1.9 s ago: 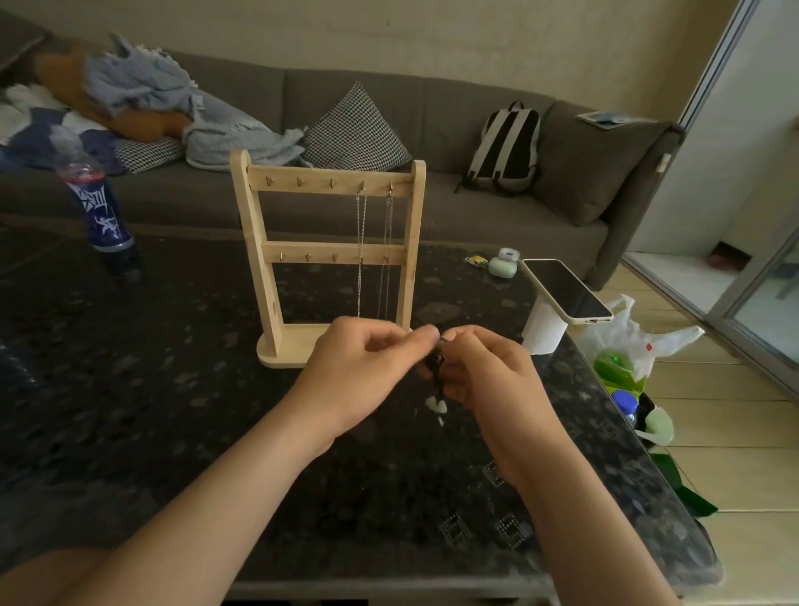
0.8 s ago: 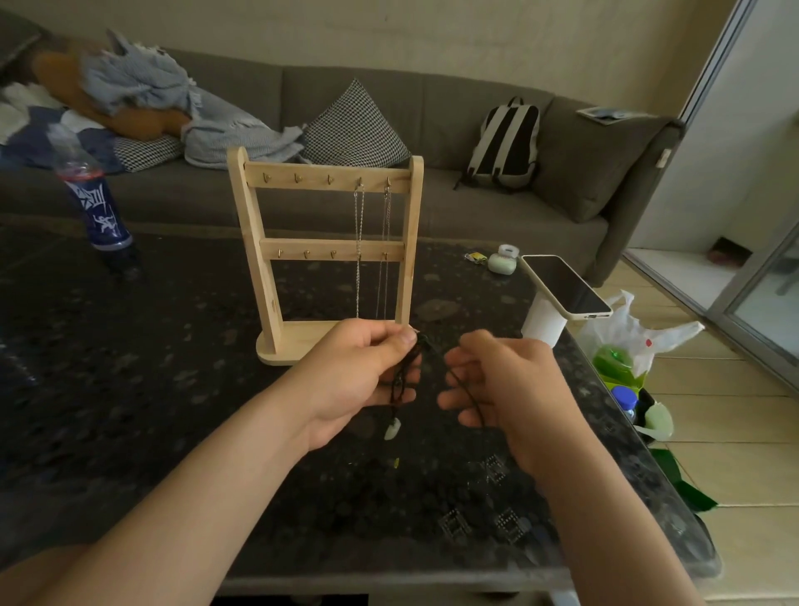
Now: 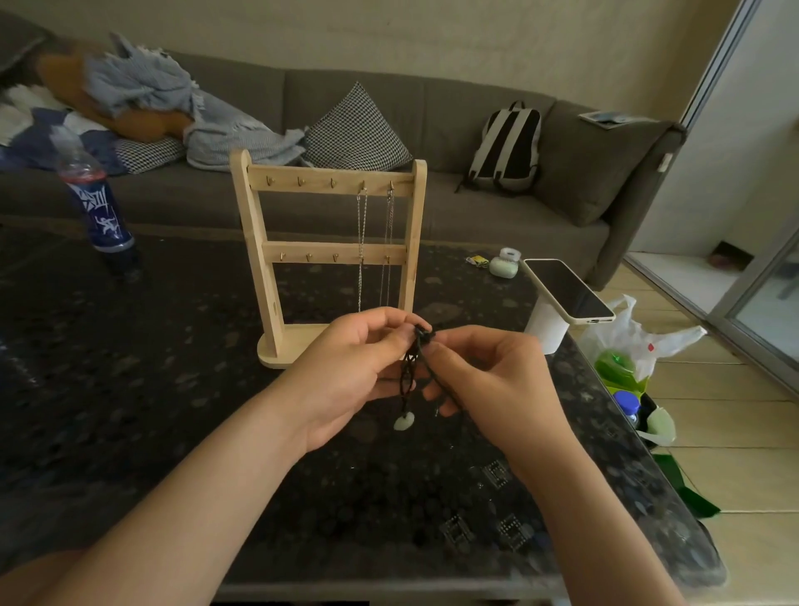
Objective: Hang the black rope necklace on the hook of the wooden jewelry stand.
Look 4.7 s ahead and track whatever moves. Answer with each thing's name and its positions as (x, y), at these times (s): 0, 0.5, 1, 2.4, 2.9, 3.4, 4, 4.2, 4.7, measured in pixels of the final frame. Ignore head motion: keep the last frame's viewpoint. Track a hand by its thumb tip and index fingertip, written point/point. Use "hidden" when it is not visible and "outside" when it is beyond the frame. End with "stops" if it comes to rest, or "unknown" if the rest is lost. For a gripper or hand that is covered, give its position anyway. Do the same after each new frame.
black rope necklace with pale pendant: (411, 367) (428, 367) (422, 374) (404, 367) (411, 375) (418, 379) (398, 368) (397, 380) (397, 381)
left hand: (406, 334)/(432, 331) (417, 344)/(430, 327) (416, 341)/(422, 334) (402, 334)/(417, 328) (410, 329)/(420, 330) (418, 328)/(424, 332) (392, 301)/(394, 303) (398, 306)/(393, 303) (402, 302)/(395, 302)
right hand: (435, 348)/(426, 352) (440, 346)/(434, 347) (431, 349)/(429, 322) (429, 349)/(423, 360) (426, 358)/(426, 371) (436, 355)/(431, 365) (423, 348)/(414, 358) (417, 353)/(409, 353) (412, 353)/(400, 359)

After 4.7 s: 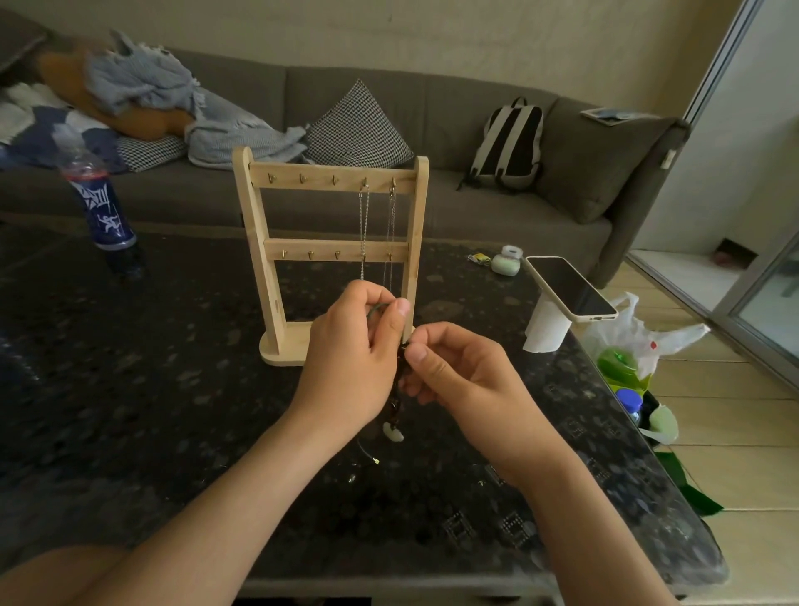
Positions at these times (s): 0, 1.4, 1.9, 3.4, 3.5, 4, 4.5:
black rope necklace with pale pendant: (399, 379) (418, 374) (422, 378) (434, 374) (432, 374) (416, 375) (425, 354)
left hand: (404, 299)/(398, 299) (379, 288)/(376, 293) (360, 311)/(386, 320) (393, 331)/(418, 327) (410, 339)/(430, 330) (415, 343)/(425, 326) (415, 348)/(422, 316)
right hand: (414, 351)/(402, 356) (423, 349)/(413, 336) (430, 336)/(416, 338) (443, 341)/(429, 344) (442, 342)/(429, 342) (424, 338)/(416, 356) (442, 339)/(428, 347)

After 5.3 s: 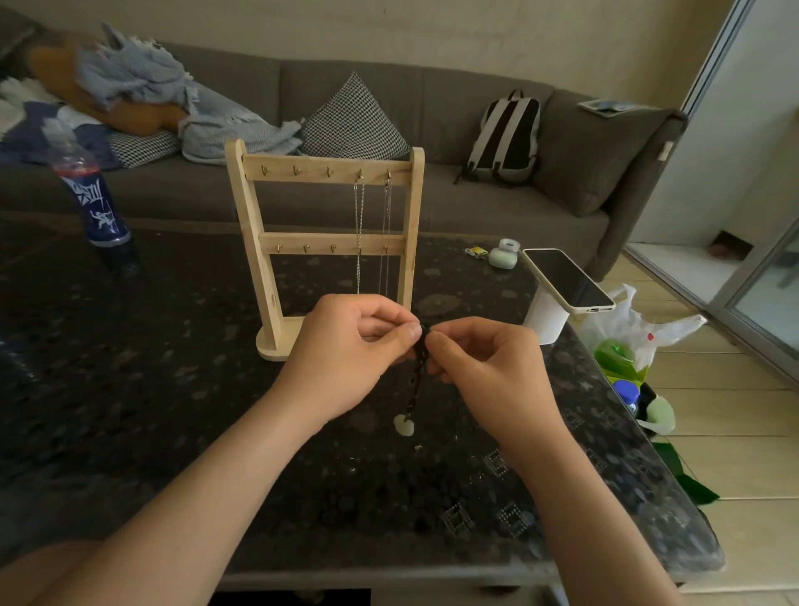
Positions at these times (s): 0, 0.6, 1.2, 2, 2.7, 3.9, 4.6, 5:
black rope necklace with pale pendant: (418, 371) (412, 351) (423, 362) (413, 366) (420, 370) (430, 372) (420, 362) (415, 377)
left hand: (414, 331)/(419, 319) (402, 332)/(416, 340) (390, 321)/(405, 336) (399, 339)/(400, 329) (421, 333)/(419, 346) (412, 331)/(424, 329) (407, 329)/(421, 332) (406, 336)/(424, 344)
right hand: (435, 334)/(427, 339) (401, 357)/(416, 342) (436, 352)/(436, 347) (425, 362)/(422, 356) (429, 344)/(438, 344) (446, 327)/(426, 320) (437, 329)/(426, 326) (430, 343)/(424, 333)

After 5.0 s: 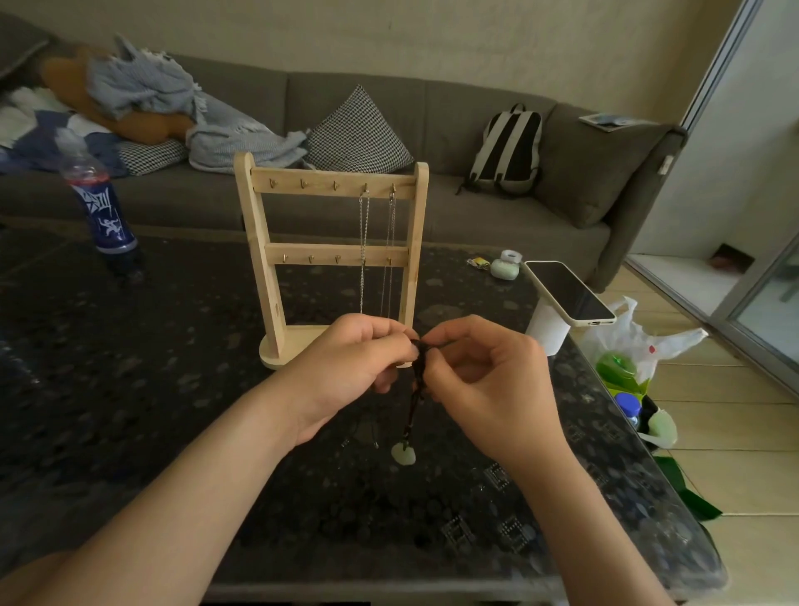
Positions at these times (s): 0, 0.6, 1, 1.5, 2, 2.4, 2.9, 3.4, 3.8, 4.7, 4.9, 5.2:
black rope necklace with pale pendant: (417, 389) (420, 398) (418, 388) (413, 373) (414, 380) (404, 373) (410, 367) (397, 365) (413, 351) (416, 352) (416, 350) (426, 347)
left hand: (409, 348)/(427, 356) (433, 345)/(433, 350) (421, 353)/(428, 361) (406, 330)/(422, 354) (405, 341)/(408, 370) (391, 331)/(404, 346) (405, 332)/(408, 350) (390, 338)/(409, 329) (410, 348)/(429, 331) (417, 357)/(428, 349) (420, 348)/(431, 349) (421, 332)/(433, 357)
right hand: (433, 355)/(427, 345) (435, 354)/(436, 361) (440, 360)/(434, 371) (443, 353)/(430, 330) (454, 330)/(437, 346) (437, 355)/(432, 353) (451, 316)/(421, 327) (476, 316)/(453, 330) (481, 316)/(463, 328) (453, 325)/(421, 335) (457, 322)/(432, 338) (464, 321)/(437, 326)

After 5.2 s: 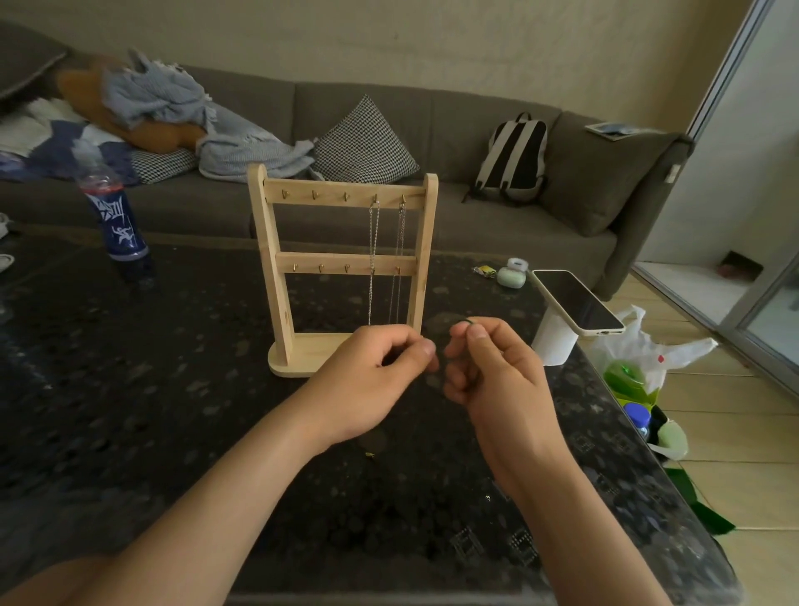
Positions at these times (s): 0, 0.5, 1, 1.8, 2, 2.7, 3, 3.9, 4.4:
black rope necklace with pale pendant: (436, 356) (418, 366) (415, 361) (416, 360) (418, 355) (421, 354) (432, 359) (427, 359) (418, 364)
left hand: (431, 342)/(443, 366) (406, 337)/(433, 346) (398, 358)/(429, 328) (413, 341)/(424, 338) (409, 335)/(423, 332) (426, 363)/(424, 333) (422, 352)/(430, 345) (409, 348)/(429, 345) (411, 343)/(426, 345)
right hand: (474, 331)/(446, 336) (499, 348)/(486, 334) (442, 388)/(441, 366) (452, 352)/(450, 340) (431, 362)/(437, 359) (452, 343)/(435, 369) (460, 332)/(449, 364) (450, 350)/(443, 350) (449, 356)/(440, 360)

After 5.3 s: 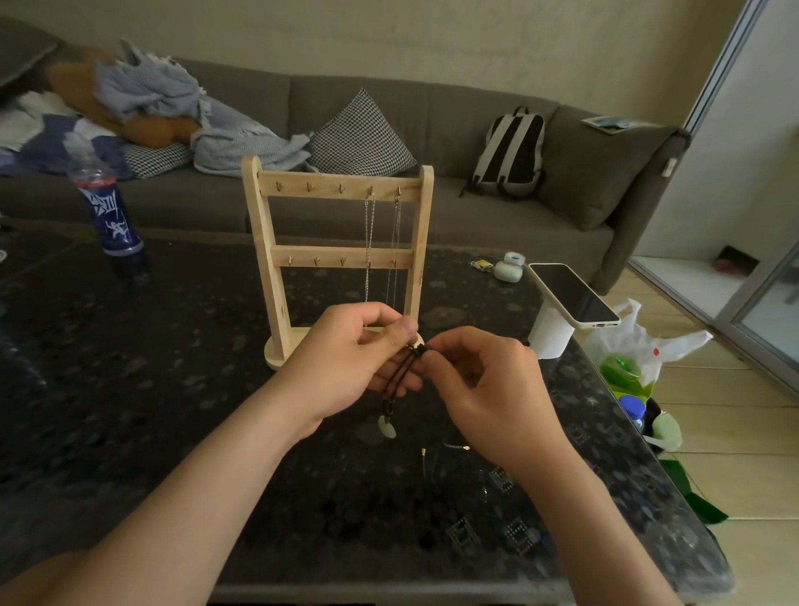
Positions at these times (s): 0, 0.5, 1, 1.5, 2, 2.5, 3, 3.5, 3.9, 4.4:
black rope necklace with pale pendant: (407, 366) (426, 363) (437, 365) (423, 363) (442, 377) (441, 378) (441, 375) (469, 367) (476, 378) (478, 361)
left hand: (413, 325)/(419, 333) (421, 334)/(430, 330) (425, 341)/(443, 336) (383, 303)/(399, 303) (438, 351)/(434, 356) (366, 293)/(383, 298) (421, 377)/(440, 369) (355, 353)/(364, 349) (352, 375)/(346, 371) (357, 319)/(359, 353)
right hand: (430, 357)/(425, 359) (447, 345)/(439, 359) (460, 348)/(436, 368) (446, 359)/(433, 373) (455, 354)/(433, 370) (459, 363)/(447, 377) (461, 357)/(446, 370) (491, 342)/(476, 356) (496, 344)/(493, 382) (461, 354)/(460, 360)

